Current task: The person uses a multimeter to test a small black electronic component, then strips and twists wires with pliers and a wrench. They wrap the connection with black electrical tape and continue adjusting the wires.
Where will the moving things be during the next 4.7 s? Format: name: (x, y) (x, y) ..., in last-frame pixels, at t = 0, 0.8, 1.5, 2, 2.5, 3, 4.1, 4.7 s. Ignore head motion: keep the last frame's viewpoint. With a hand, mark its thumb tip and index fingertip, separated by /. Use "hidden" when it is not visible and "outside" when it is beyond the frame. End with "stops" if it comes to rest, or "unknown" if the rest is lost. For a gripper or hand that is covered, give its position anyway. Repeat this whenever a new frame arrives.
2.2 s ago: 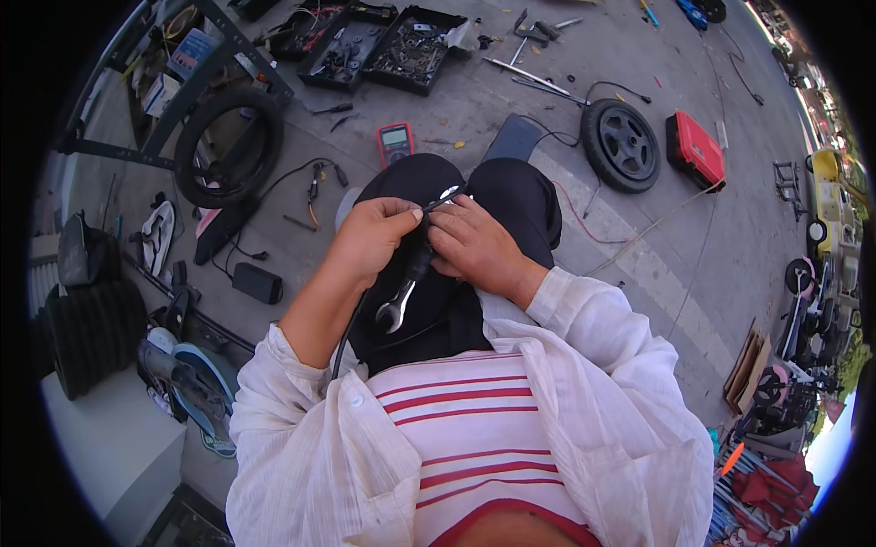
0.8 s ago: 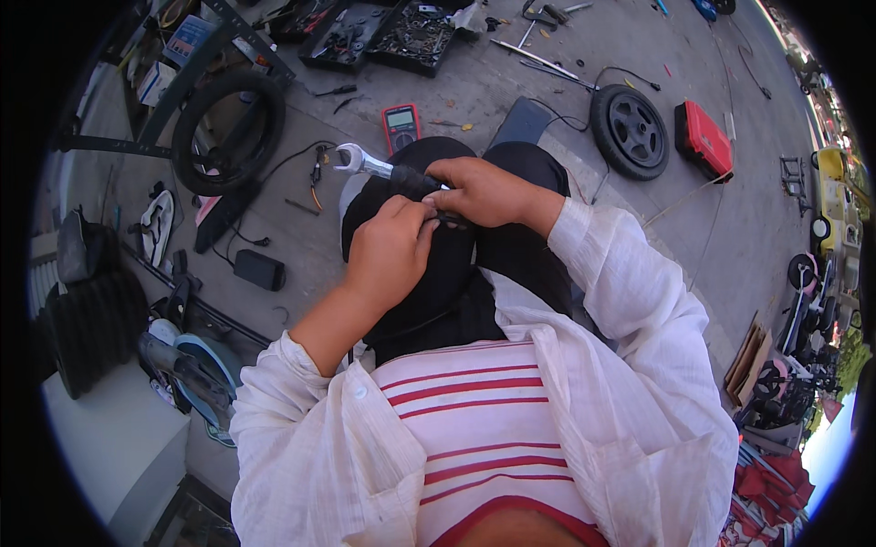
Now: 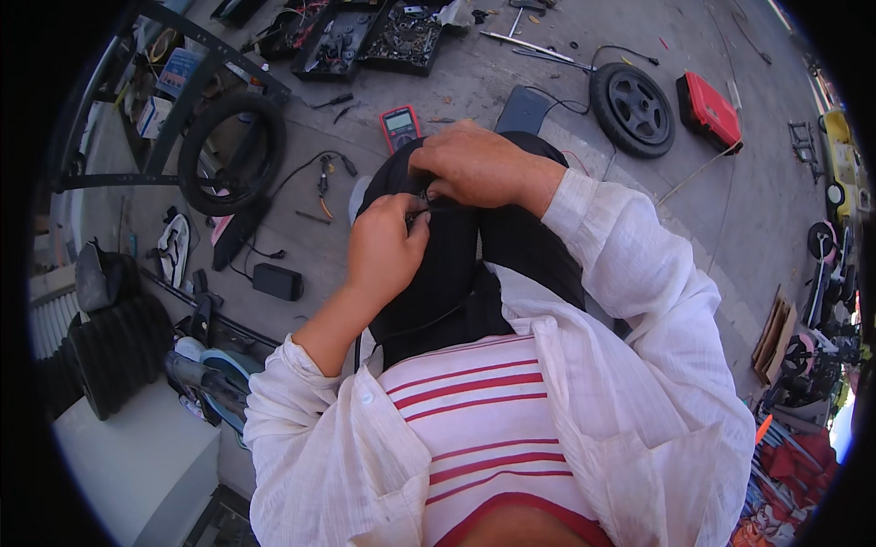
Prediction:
silver wrench wound with black tape: (422, 175) (430, 224) (453, 254) (476, 280) (431, 224) (410, 202) (433, 216) (420, 218)
black power cable: (427, 206) (438, 194) (471, 211) (478, 239) (453, 242) (446, 223) (441, 212) (426, 197)
left hand: (426, 217)/(420, 208) (426, 201)/(422, 195) (460, 214)/(454, 210) (470, 243)/(471, 238) (451, 246)/(449, 241) (438, 217)/(427, 227) (421, 228)/(435, 210) (400, 209)/(415, 184)
right hand: (436, 186)/(426, 169) (445, 225)/(444, 212) (471, 228)/(462, 236) (509, 249)/(495, 251) (469, 185)/(455, 197) (455, 204)/(455, 200) (461, 219)/(458, 209) (454, 194)/(449, 187)

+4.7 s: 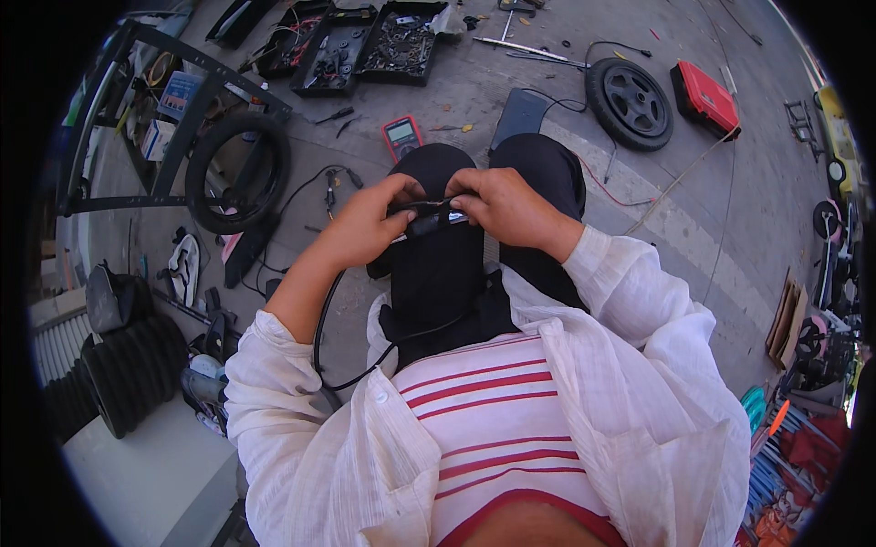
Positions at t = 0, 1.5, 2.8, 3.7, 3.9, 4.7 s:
silver wrench wound with black tape: (427, 224) (433, 236) (413, 195) (427, 199) (428, 196) (421, 203)
black power cable: (431, 204) (440, 209) (432, 221) (432, 230) (436, 218) (440, 188)
left hand: (407, 217)/(420, 192) (425, 240)/(435, 217) (427, 214)/(419, 208) (422, 209)/(437, 182) (424, 199)/(431, 182) (447, 225)/(435, 195)
right hand: (458, 199)/(453, 193) (455, 208)/(454, 205) (453, 230)/(446, 222) (456, 234)/(449, 225) (459, 220)/(452, 209) (462, 194)/(459, 184)

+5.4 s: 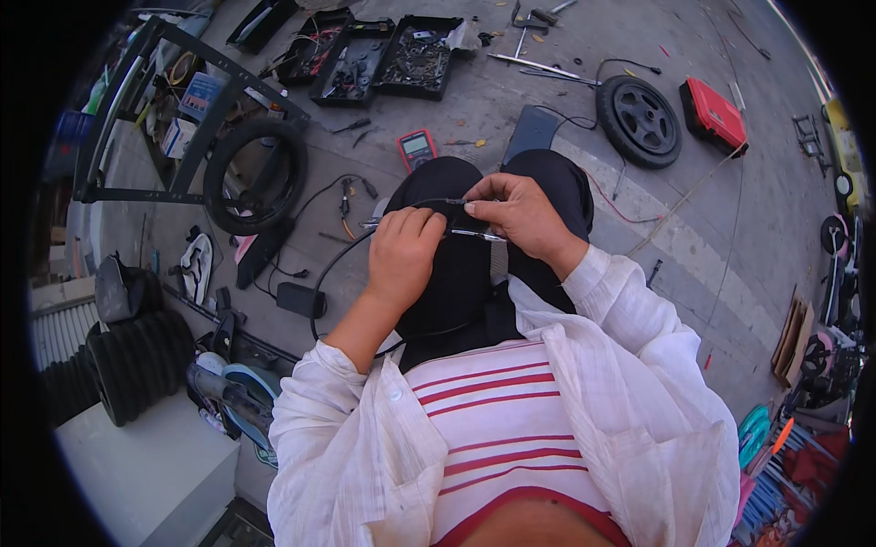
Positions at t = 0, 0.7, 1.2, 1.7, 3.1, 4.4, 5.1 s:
silver wrench wound with black tape: (443, 230) (432, 233) (428, 222) (430, 216) hidden (453, 235) (444, 211)
black power cable: (453, 201) (451, 226) (456, 241) (448, 243) (458, 230) (455, 227) (454, 248)
left hand: (438, 236)/(442, 219) (447, 239)/(436, 223) (443, 230)/(441, 224) (445, 235)/(446, 233) (448, 230)/(460, 225) (446, 266)/(453, 238) (445, 222)/(454, 201)
right hand: (471, 209)/(469, 204) (465, 225)/(464, 222) (472, 243)/(464, 236) (471, 245)/(468, 236) (477, 238)/(476, 227) (466, 225)/(467, 226) (472, 252)/(469, 245)

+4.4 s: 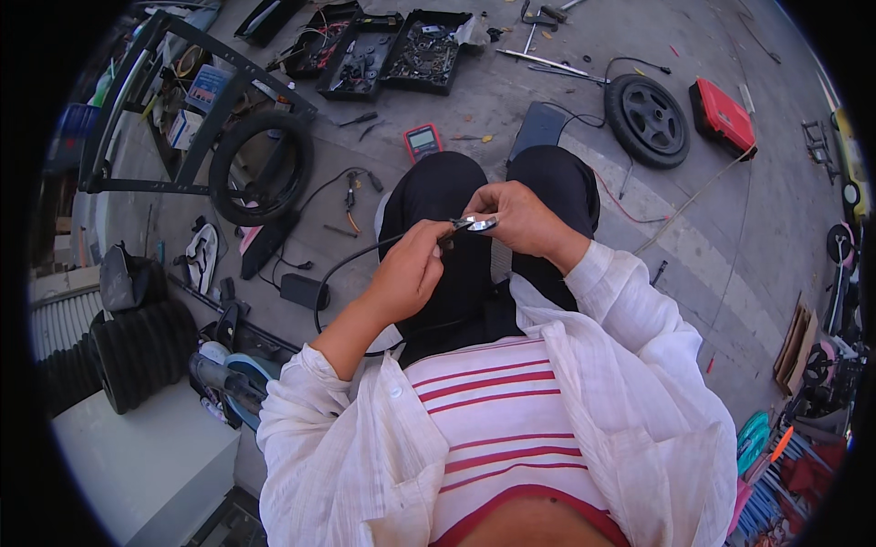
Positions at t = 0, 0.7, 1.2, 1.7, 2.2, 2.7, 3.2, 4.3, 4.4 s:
silver wrench wound with black tape: (454, 230) (446, 205) (439, 206) (433, 206) (441, 221) (429, 248) (435, 281) (441, 230) (441, 229)
black power cable: (457, 222) (454, 243) (454, 227) (455, 210) (460, 209) (451, 220) (449, 241) (466, 250) (466, 250)
left hand: (446, 260)/(454, 232) (447, 216)/(456, 196) (446, 224)/(455, 212) (443, 228)/(451, 224) (448, 215)/(453, 206) (398, 230)/(429, 232) (415, 267)/(430, 271) (451, 261)/(454, 239) (453, 262)/(459, 238)
right hand: (468, 220)/(469, 221) (473, 247)/(470, 240) (474, 236)/(470, 225) (472, 210)/(467, 204) (473, 209)/(465, 208) (465, 220)/(459, 223) (465, 238)/(461, 236) (479, 252)/(471, 252) (479, 251)/(471, 252)

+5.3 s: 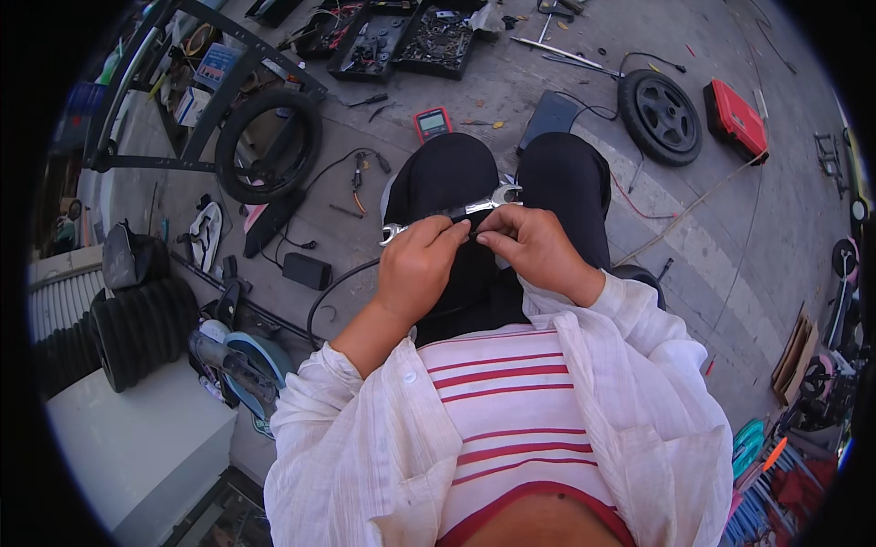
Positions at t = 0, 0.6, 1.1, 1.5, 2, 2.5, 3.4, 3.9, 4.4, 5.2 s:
silver wrench wound with black tape: (453, 215) (460, 215) (460, 211) (461, 207) (442, 220) (439, 247) (440, 189) (451, 187) (456, 187) (452, 195)
black power cable: (472, 235) (465, 227) (464, 207) (466, 193) (455, 194) (462, 221) (460, 218) (466, 215) (468, 206) (465, 198)
left hand: (458, 239)/(467, 225) (456, 234)/(456, 225) (447, 217)/(446, 210) (449, 209)/(448, 204) (444, 202)/(451, 191) (449, 228)/(456, 216) (451, 215)/(447, 221) (462, 210)/(458, 218) (458, 209)/(455, 196) (456, 208)/(457, 199)
right hand: (485, 239)/(486, 233) (491, 236)/(483, 226) (515, 209)/(511, 196) (490, 210)/(491, 184) (479, 220)/(470, 209) (480, 243)/(473, 223) (475, 197)/(474, 184) (475, 231)/(476, 210) (479, 216)/(485, 203) (482, 211)/(483, 202)

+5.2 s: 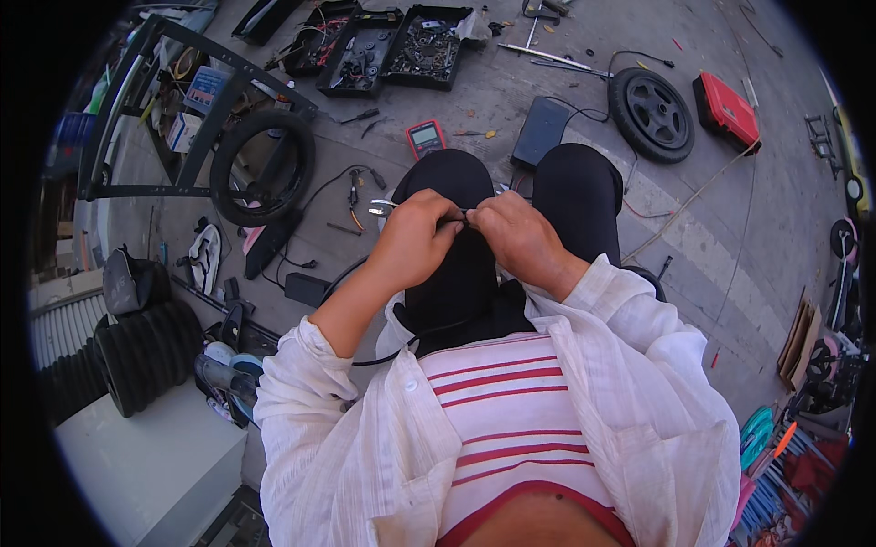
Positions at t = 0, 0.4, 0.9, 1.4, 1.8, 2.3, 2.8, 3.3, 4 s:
silver wrench wound with black tape: (449, 215) (450, 213) (451, 223) (445, 236) (449, 224) (444, 200) (449, 186) (450, 173) (479, 130)
black power cable: (463, 217) (467, 211) (461, 179) (461, 196) (463, 215) (464, 225) (466, 215) (470, 223) (500, 163)
left hand: (454, 227)/(455, 219) (457, 220)/(454, 211) (449, 187)/(446, 187) (448, 200)/(456, 196) (451, 225)/(457, 224) (452, 219)/(459, 213) (451, 222)/(450, 204) (449, 225)/(458, 214) (478, 165)/(489, 154)
right hand: (480, 229)/(480, 221) (485, 219)/(483, 207) (474, 225)/(465, 197) (480, 228)/(471, 218) (482, 236)/(479, 210) (474, 213)/(470, 202) (474, 198)/(472, 198) (479, 191)/(482, 180) (519, 133)/(527, 133)

